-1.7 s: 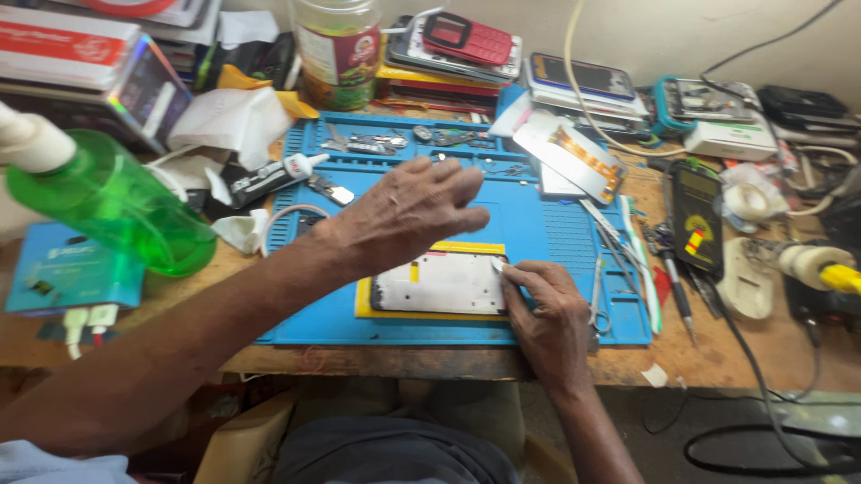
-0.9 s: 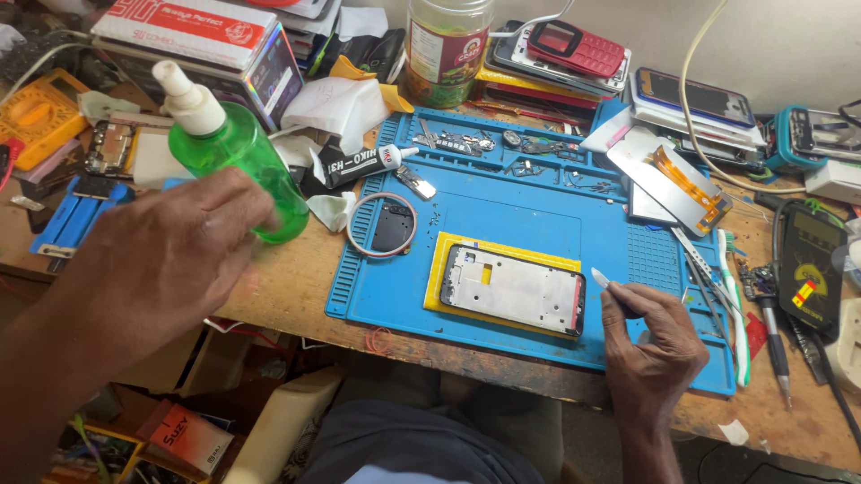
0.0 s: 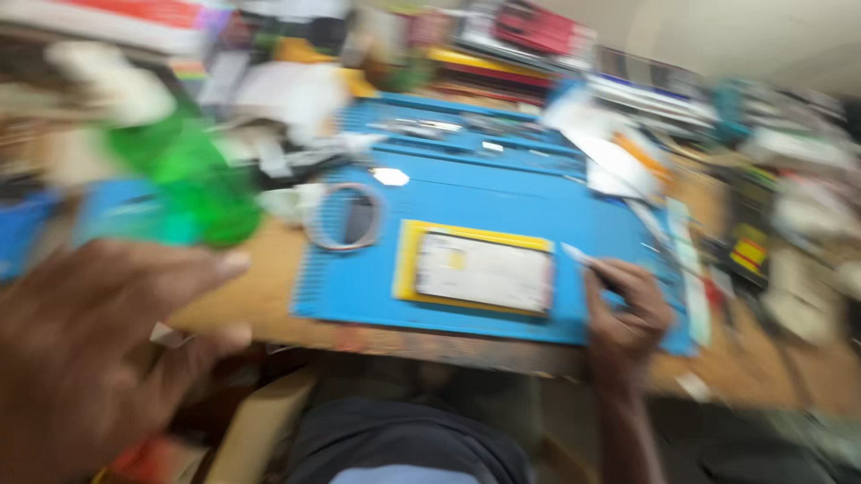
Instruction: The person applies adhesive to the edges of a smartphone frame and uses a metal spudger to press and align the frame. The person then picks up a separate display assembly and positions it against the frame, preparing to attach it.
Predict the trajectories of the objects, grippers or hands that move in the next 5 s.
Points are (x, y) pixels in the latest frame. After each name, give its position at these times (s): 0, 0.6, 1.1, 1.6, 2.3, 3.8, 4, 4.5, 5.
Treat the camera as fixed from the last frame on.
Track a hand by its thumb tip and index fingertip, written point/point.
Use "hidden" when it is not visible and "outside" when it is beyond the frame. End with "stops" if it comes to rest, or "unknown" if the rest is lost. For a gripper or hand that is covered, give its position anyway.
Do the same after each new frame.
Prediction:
smartphone frame with silver plate: (484, 273) (484, 273) (484, 273) (513, 276) stops
small metal scalpel blade: (577, 255) (589, 315) (589, 274) (573, 263) (567, 260) (558, 261) (561, 264) (565, 263) (554, 262)
left hand: (273, 320)/(265, 232) (436, 308)/(460, 209) (454, 324)/(477, 231) (531, 321)/(517, 274) (527, 318)/(517, 270) stops
right hand: (595, 283)/(602, 275) (599, 328)/(606, 310) (601, 289)/(599, 270) (585, 270)/(579, 256) (577, 268)/(572, 253) (570, 275)/(565, 257) (571, 278)/(569, 254) (575, 276)/(574, 255) (568, 276)/(564, 260)

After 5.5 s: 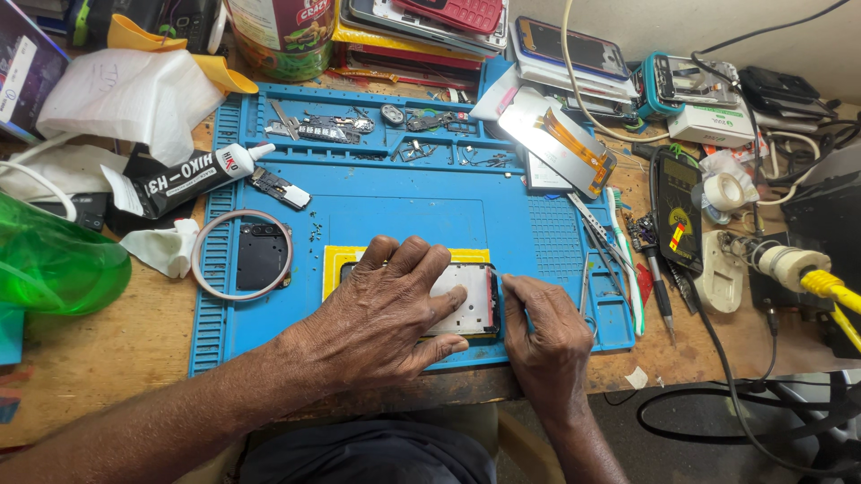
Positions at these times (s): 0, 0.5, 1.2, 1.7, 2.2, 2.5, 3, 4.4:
small metal scalpel blade: (498, 274) hidden hidden hidden hidden hidden hidden (516, 328)
left hand: (464, 353)/(453, 295) (462, 353)/(454, 295) (462, 351)/(452, 295) (462, 353)/(450, 300) (462, 353)/(453, 298) (462, 353)/(453, 299) (461, 354)/(451, 299) (458, 334)/(461, 297)
right hand: (508, 291)/(511, 277) (496, 296)/(499, 283) (489, 299)/(495, 287) (490, 299)/(495, 285) (488, 301)/(492, 287) (488, 302)/(492, 288) (492, 301)/(496, 287) (524, 344)/(524, 328)

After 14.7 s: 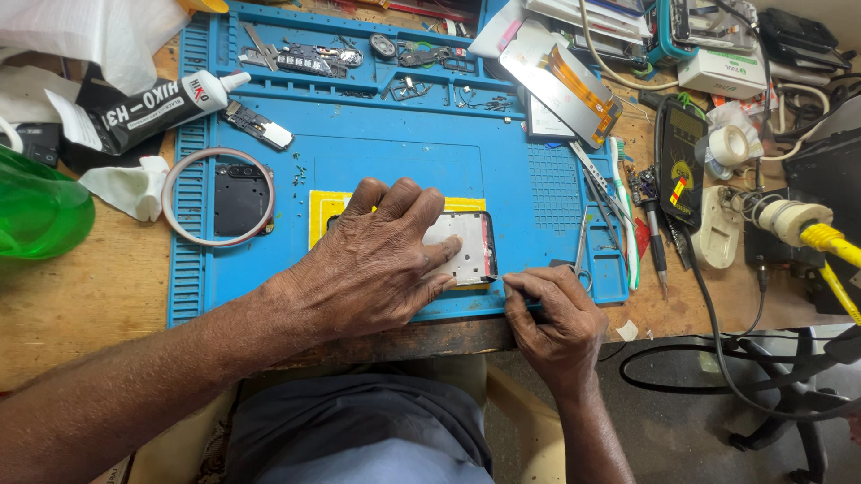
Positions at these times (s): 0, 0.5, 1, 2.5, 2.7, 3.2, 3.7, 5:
smartphone frame with silver plate: (449, 242) (448, 241) (448, 239) (368, 233) (366, 230) (366, 228) (418, 234) (418, 234)
small metal scalpel blade: (498, 277) (502, 268) (498, 274) hidden hidden hidden hidden (570, 249)
thin red and black strip: (488, 245) (488, 245) (488, 245) (510, 277) hidden hidden hidden hidden
left hand: (449, 287)/(451, 245) (447, 288)/(450, 246) (447, 286)/(449, 244) (491, 278)/(489, 269) (495, 276)/(487, 269) (496, 262)/(488, 251) (514, 149)/(502, 153) unknown
right hand: (508, 287)/(511, 275) (513, 278)/(517, 269) (508, 284)/(512, 274) (543, 272)/(548, 260) (560, 269)/(565, 258) (562, 266)/(567, 255) (584, 263)/(588, 251) outside

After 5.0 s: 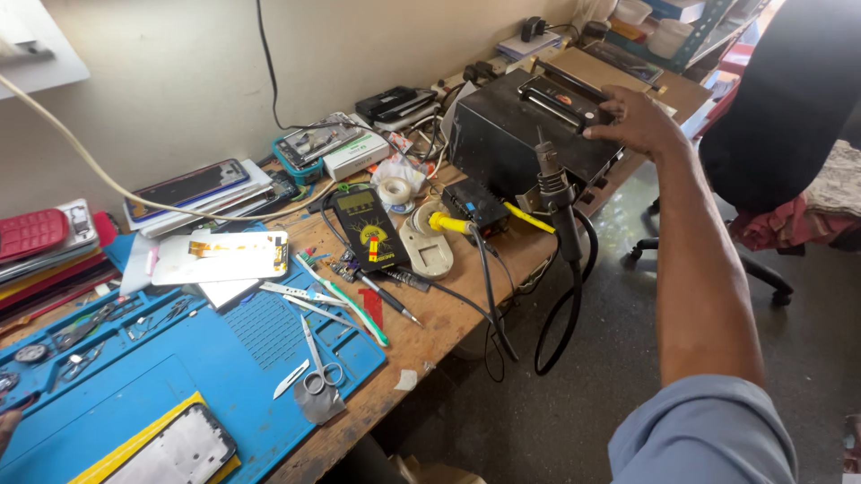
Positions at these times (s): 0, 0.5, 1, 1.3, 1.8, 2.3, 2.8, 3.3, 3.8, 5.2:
black smartphone with call screen: (572, 91) (591, 105) (449, 205) (310, 302) (286, 328) (277, 336) stops
display assembly with orange flex cable: (219, 257) (219, 257) (219, 257) (219, 257) (219, 257) (219, 257) (219, 257) (219, 257) (216, 250) (205, 371)
right hand: (586, 142)/(606, 89) (607, 159)/(626, 89) (473, 212)/(544, 127) (363, 359)/(397, 293) (317, 388)/(351, 325) (329, 387)/(357, 324) (321, 403)/(350, 322) (270, 448)/(280, 384) (251, 288)/(220, 227) (267, 354)/(211, 389)

